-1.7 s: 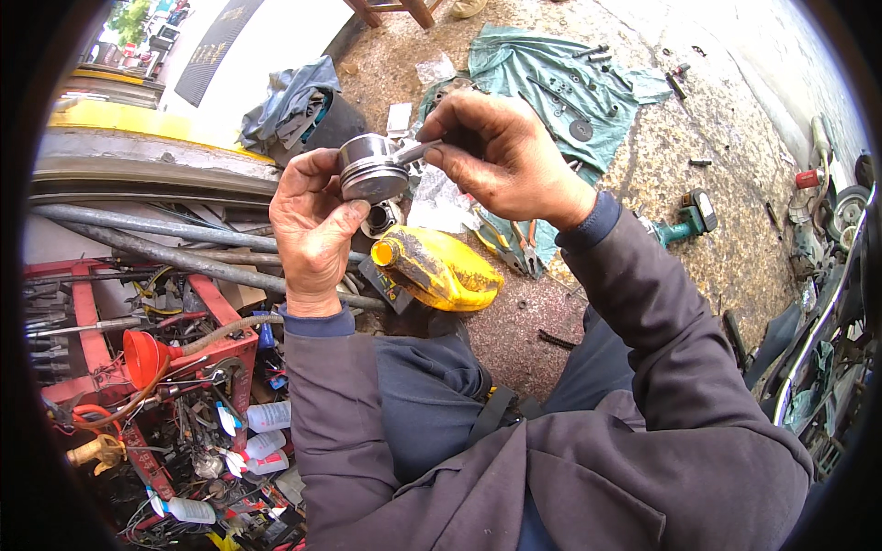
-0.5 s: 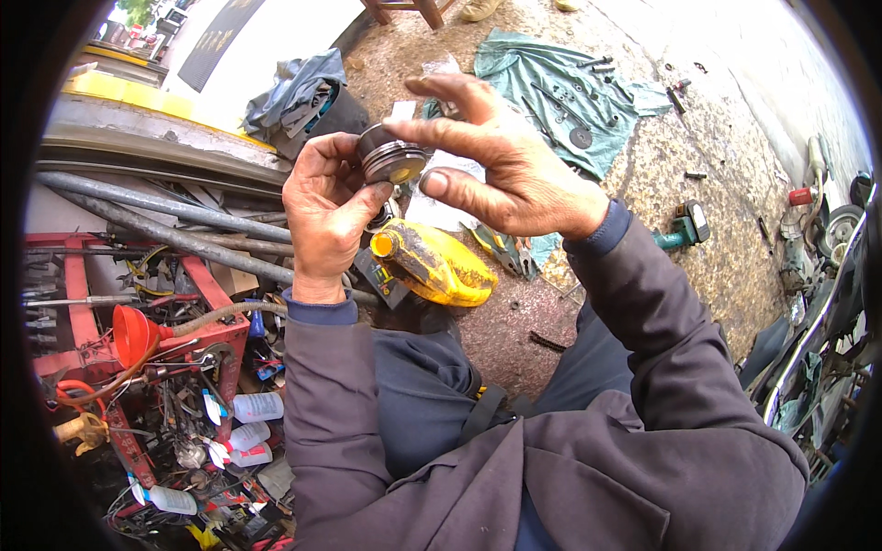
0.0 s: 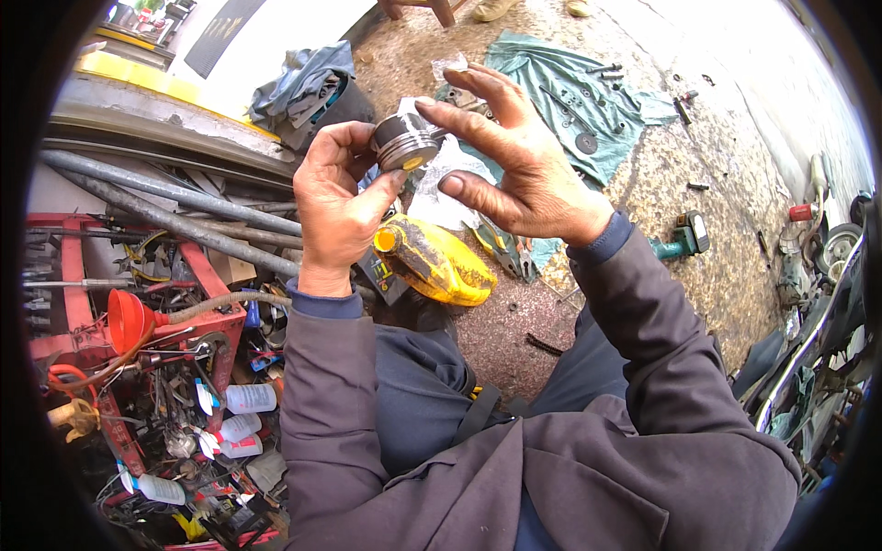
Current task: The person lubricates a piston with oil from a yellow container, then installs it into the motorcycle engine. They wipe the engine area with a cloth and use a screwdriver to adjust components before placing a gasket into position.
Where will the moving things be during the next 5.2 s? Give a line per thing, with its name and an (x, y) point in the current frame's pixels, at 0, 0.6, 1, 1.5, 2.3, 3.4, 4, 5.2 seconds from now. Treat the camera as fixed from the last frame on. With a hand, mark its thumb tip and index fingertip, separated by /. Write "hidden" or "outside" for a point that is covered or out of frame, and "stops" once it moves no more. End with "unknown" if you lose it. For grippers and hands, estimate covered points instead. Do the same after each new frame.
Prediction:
silver metal piston: (405, 142) (398, 142) (411, 153) (426, 153) (454, 154) (436, 141) hidden hidden
yellow oil container: (437, 260) (437, 260) (437, 260) (437, 260) (437, 260) (437, 260) (437, 260) (420, 288)
corrugated funnel hose: (227, 300) (227, 300) (227, 300) (227, 300) (227, 300) hidden hidden (251, 295)
left hand: (400, 173)/(374, 133) (397, 165)/(375, 134) (394, 175)/(391, 137) (406, 156)/(414, 134) (299, 154)/(310, 145) (238, 241)/(257, 217) (217, 270)/(233, 247) (304, 301)/(306, 306)
right hand: (441, 193)/(419, 115) (426, 186)/(406, 118) (441, 151)/(430, 109) (441, 141)/(445, 110) (449, 148)/(460, 116) (432, 144)/(433, 120) (440, 244)/(451, 200) (441, 310)/(417, 251)

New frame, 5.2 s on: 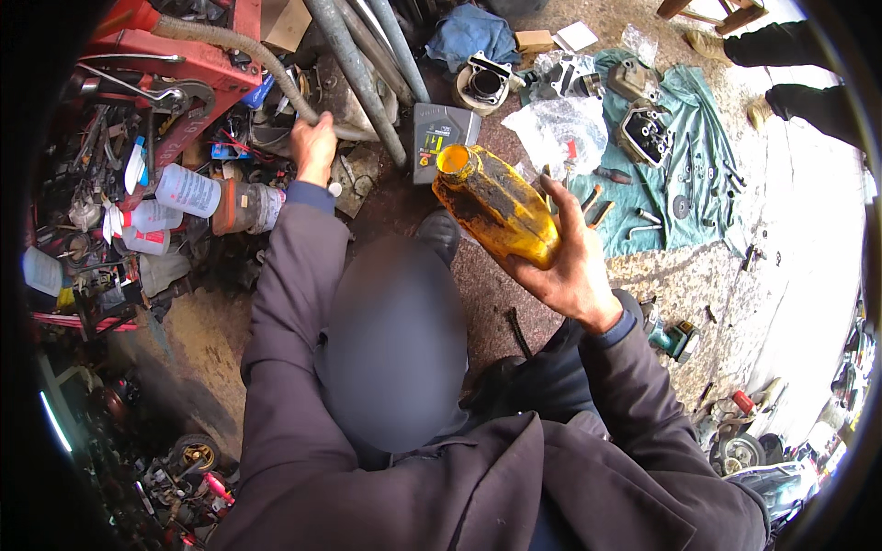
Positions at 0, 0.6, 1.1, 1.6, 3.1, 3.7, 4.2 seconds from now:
yellow oil container: (499, 209) (467, 207) (356, 154) (340, 187) hidden hidden hidden
corrugated funnel hose: (273, 69) (264, 171) (278, 74) (286, 39) stops
dirty white rag: hidden hidden hidden (625, 399) (624, 449) (635, 419) (643, 410)
left hand: (326, 113)/(323, 120) (274, 155)/(283, 161) (289, 130)/(289, 133) (290, 196)/(269, 188) (750, 378)/(747, 350) (649, 381)/(638, 401) (664, 378)/(653, 400)
right hand: (518, 257)/(546, 179) (491, 257)/(495, 180) (378, 218)/(395, 125) (300, 232)/(329, 159) (638, 460)/(643, 447) (619, 442)/(630, 431) (636, 402)/(648, 395)

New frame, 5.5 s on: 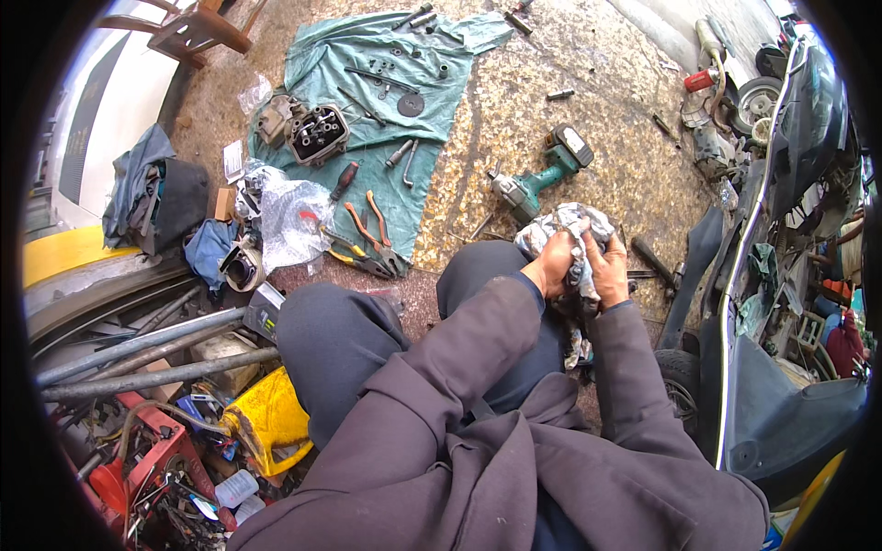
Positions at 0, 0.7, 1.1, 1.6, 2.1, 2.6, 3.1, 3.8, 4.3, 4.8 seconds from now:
dirty white rag: (572, 241) (590, 285) (586, 260) (617, 293) (621, 308) (612, 279) (721, 262) hidden hidden hidden
small metal dowel pins: hidden hidden hidden hidden (377, 90) (563, 49) (732, 189) (799, 61) hidden hidden
left hand: (586, 219)/(603, 232) (624, 237)/(606, 225) (330, 39)/(327, 50) (380, 96)/(374, 101) (385, 92)/(380, 92) (561, 48)/(561, 55) (744, 179)/(732, 175) (792, 50)/(795, 60) (776, 125)/(777, 127) (802, 163)/(803, 164)
right hand: (581, 235)/(584, 220) (612, 239)/(605, 242) (617, 230)/(614, 236) (635, 261)/(633, 262) (641, 272)/(642, 278) (653, 255)/(647, 259) (715, 203)/(726, 190) (829, 203)/(831, 204) (774, 239)/(771, 242) (774, 227)/(770, 232)

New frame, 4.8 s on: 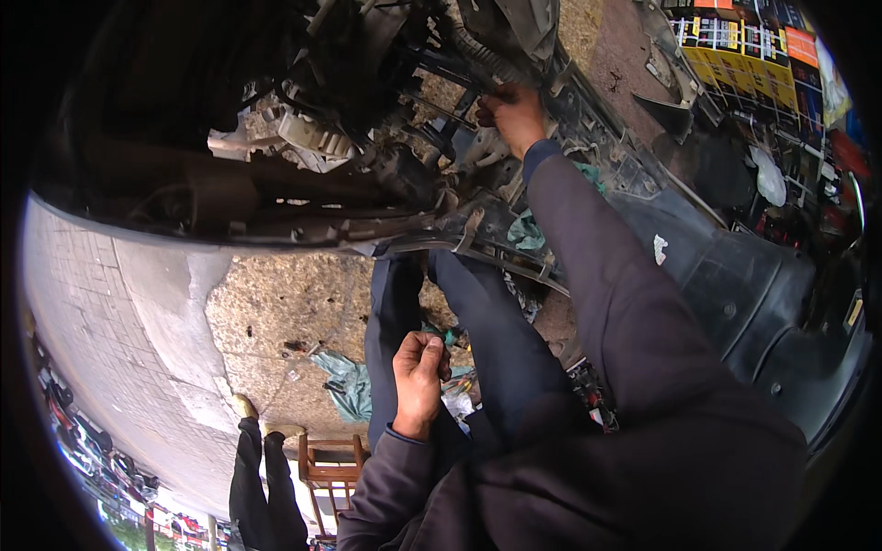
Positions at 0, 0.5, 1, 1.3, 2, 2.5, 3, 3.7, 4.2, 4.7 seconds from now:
metal timing chain: hidden (474, 85) (471, 70) (460, 79) (456, 64) (454, 68) (474, 47) (462, 44) (477, 60) (465, 64)
left hand: (437, 339)/(440, 347) (512, 189)/(513, 198) (434, 93)/(443, 88) (420, 82)/(429, 75) (455, 65)/(459, 77) (491, 77)/(482, 78) (532, 76)/(503, 66) (524, 75)/(497, 68) (516, 89)/(489, 79) (479, 88)/(476, 84)
right hand: (479, 99)/(484, 92) (469, 93)/(475, 82) (489, 84)/(492, 72) (492, 88)/(495, 83) (489, 90)/(489, 76) (482, 69)/(462, 65) (424, 66)/(408, 48) (405, 63)/(388, 40) (435, 82)/(427, 73) (478, 108)/(474, 97)

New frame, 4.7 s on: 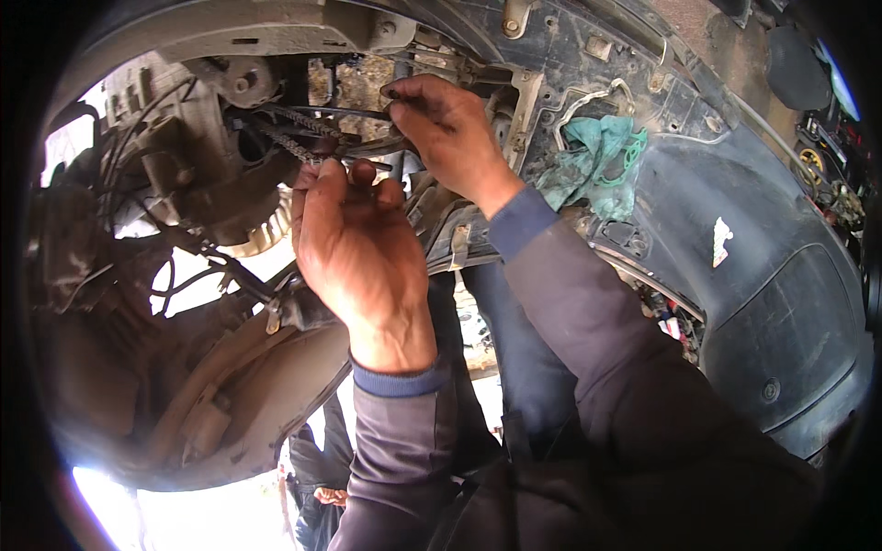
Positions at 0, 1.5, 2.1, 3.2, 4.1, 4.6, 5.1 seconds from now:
metal timing chain: (287, 142) (293, 120) (296, 125) (323, 129) stops
green cylinder gasket: (628, 154) (631, 150) (615, 153) hidden (662, 102) stops
small green cloth: (590, 165) (590, 165) (590, 165) (563, 203) (569, 250) (592, 289) (520, 233)
left hand: (327, 169)/(323, 158) (327, 122)/(328, 138) (332, 120)/(340, 135) (477, 183)/(501, 162) (542, 302)/(530, 303) (563, 299)/(569, 274) (488, 207)/(483, 193)
right hand: (391, 118)/(382, 99) (604, 168)/(627, 154) (614, 152)/(634, 123) (626, 183)/(622, 169) (580, 223)/(594, 204) (610, 282)/(610, 259) (529, 239)/(512, 231)

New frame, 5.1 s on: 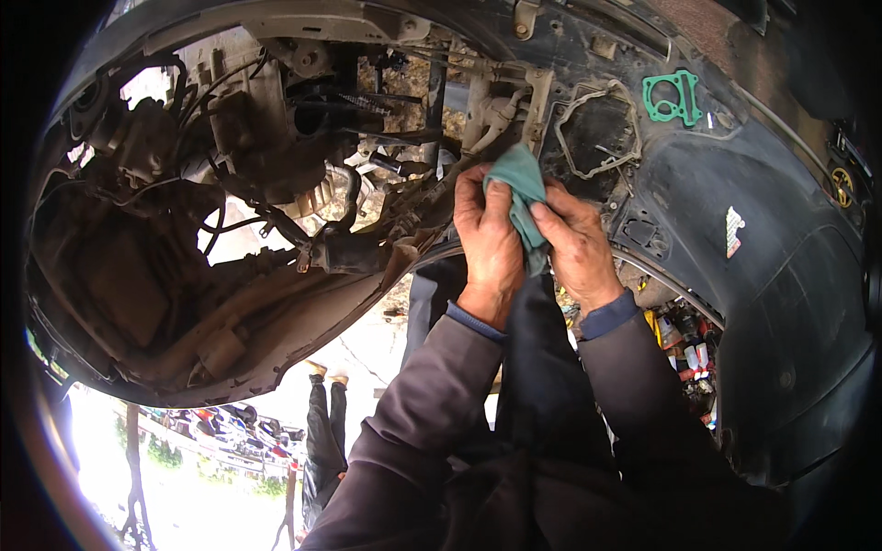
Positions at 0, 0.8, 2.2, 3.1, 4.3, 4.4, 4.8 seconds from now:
small green cloth: (520, 190) (440, 89) (365, 68) hidden (331, 136) (325, 127) (331, 106)
left hand: (501, 180)/(498, 169) (511, 203)/(495, 173) (390, 122)/(372, 105) (409, 144)/(379, 122) (386, 264)/(325, 225) (384, 267)/(323, 227) (388, 259)/(331, 221)
right hand: (535, 206)/(521, 201) (451, 100)/(445, 85) (376, 85)/(369, 81) (373, 97)/(364, 91) (354, 169)/(350, 137) (338, 158)/(334, 123) (334, 148)/(331, 117)

